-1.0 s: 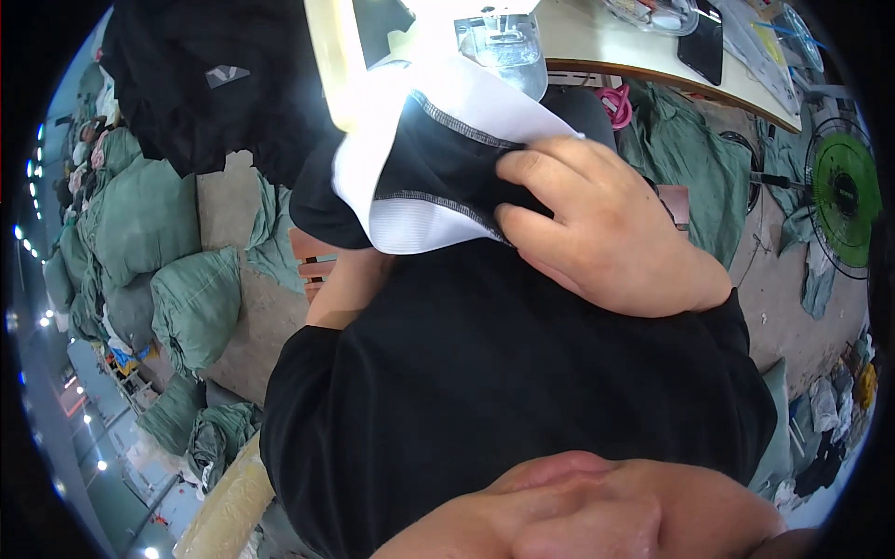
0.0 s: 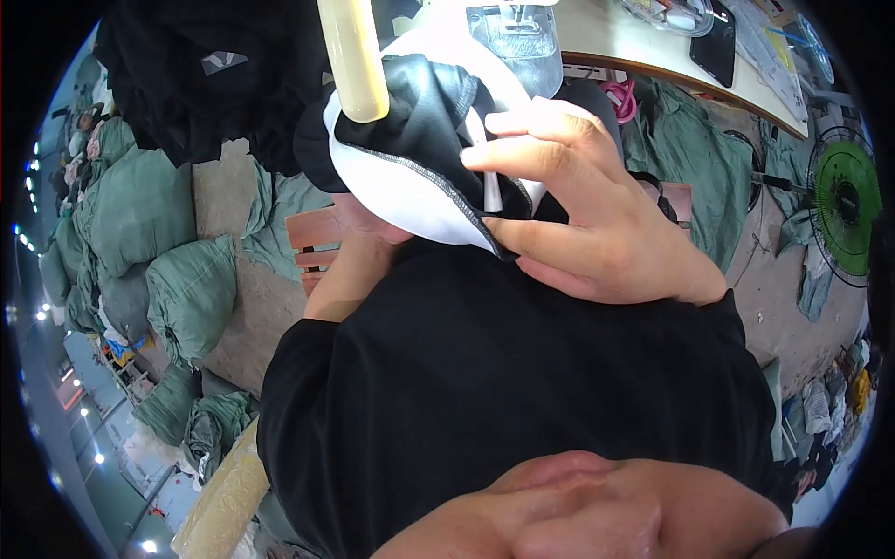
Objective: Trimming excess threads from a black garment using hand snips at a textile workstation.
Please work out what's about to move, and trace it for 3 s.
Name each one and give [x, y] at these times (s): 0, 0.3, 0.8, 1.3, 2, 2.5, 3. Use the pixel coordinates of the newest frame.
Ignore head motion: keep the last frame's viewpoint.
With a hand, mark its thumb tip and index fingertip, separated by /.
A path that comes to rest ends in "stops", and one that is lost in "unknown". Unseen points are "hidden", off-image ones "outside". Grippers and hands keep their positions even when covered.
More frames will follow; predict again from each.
black garment with white waistband: [420, 151] [526, 150] [439, 175] [257, 330] [340, 247] [340, 249] [343, 228]
left hand: [339, 105]/[413, 61] [395, 208]/[404, 202] [360, 191]/[369, 148] [193, 357]/[181, 359] [352, 233]/[325, 228] [351, 206]/[349, 193] [331, 198]/[321, 189]
right hand: [529, 245]/[516, 225] [636, 167]/[611, 123] [554, 248]/[520, 220] [541, 223]/[493, 214] [597, 171]/[573, 150] [568, 169]/[549, 153] [590, 169]/[577, 155]

